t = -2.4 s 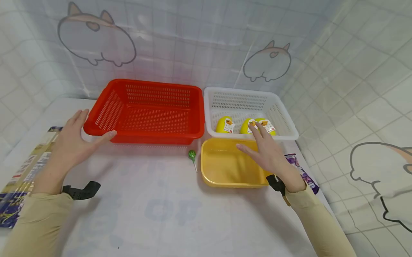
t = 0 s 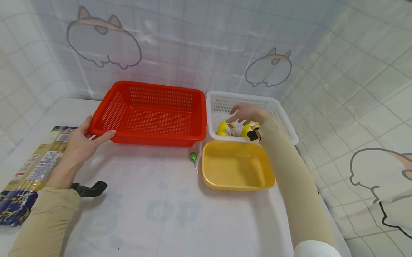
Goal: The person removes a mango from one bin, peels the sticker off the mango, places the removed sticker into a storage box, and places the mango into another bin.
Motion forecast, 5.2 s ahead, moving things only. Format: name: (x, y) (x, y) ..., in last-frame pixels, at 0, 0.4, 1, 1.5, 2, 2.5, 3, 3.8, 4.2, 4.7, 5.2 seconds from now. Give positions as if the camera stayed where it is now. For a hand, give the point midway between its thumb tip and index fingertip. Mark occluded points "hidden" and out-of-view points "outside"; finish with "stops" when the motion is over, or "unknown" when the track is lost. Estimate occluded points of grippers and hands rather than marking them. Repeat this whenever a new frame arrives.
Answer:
yellow mango: (225, 130) (225, 130) (225, 130) (222, 130) (221, 129) (221, 129) (223, 127) (224, 123) (226, 122) (228, 121) (230, 121)
white fruit label sticker: (230, 129) (230, 129) (230, 129) (225, 127) (221, 125) (223, 125) (225, 123) (226, 118) (229, 117) (231, 116) (233, 118)
right hand: (223, 118) (224, 124) (219, 127) (215, 128) (212, 128) (214, 128) (215, 126) (217, 120) (218, 118) (221, 117) (224, 117)

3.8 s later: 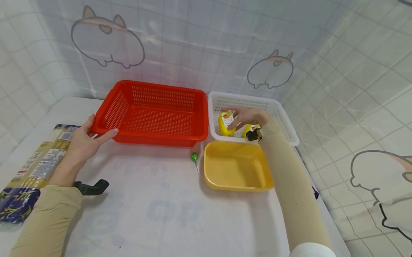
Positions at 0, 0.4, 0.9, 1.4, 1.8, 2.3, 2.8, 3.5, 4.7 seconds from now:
yellow mango: (227, 124) (228, 122) (230, 121) (232, 122) (233, 124) (231, 130) (224, 138) (208, 150) (179, 171)
white fruit label sticker: (229, 119) (231, 117) (233, 117) (235, 118) (236, 120) (236, 127) (230, 136) (213, 148) (182, 171)
right hand: (218, 120) (220, 119) (223, 117) (226, 117) (226, 120) (225, 126) (219, 135) (202, 148) (171, 170)

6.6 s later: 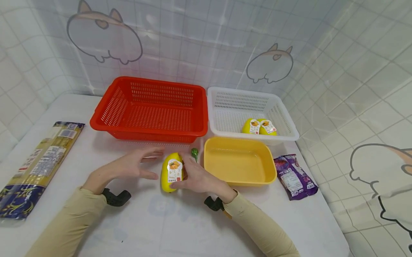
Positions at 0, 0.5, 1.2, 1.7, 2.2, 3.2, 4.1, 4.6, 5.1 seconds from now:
left hand: (156, 164) (165, 171) (166, 172) stops
right hand: (166, 167) (165, 168) (166, 166) (169, 165) (171, 164) (172, 165) (170, 165) (170, 164) (172, 161)

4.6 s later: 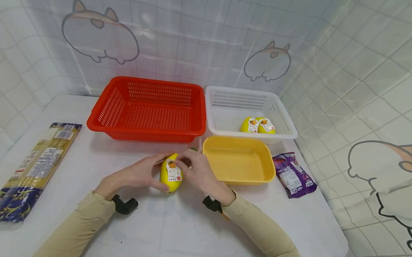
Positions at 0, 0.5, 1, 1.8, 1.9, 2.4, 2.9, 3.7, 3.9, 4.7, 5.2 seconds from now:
white fruit label sticker: (174, 171) (174, 164) (181, 161) (185, 158) (185, 158) (192, 158) (201, 154) (213, 153) (215, 154) (215, 159) (214, 160)
right hand: (168, 164) (170, 161) (177, 156) (181, 157) (181, 158) (188, 158) (198, 153) (209, 154) (211, 155) (210, 161) (208, 161)

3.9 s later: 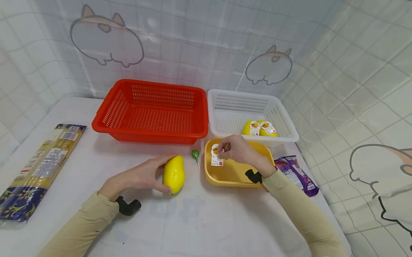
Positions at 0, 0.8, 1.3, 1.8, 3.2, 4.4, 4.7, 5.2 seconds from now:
right hand: (213, 157) (212, 162) (210, 163) (212, 162) (218, 160) (207, 157) (200, 158) (187, 162)

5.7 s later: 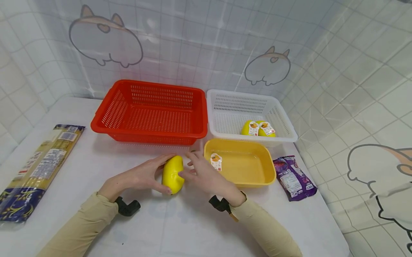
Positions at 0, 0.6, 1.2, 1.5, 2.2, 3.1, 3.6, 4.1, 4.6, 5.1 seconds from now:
left hand: (169, 174) (170, 174) (169, 173) (163, 169) (141, 149) (91, 118) stops
right hand: (174, 163) (169, 166) (168, 166) (168, 166) (168, 167) (167, 167) (166, 168) (165, 169) (165, 169) (163, 167)

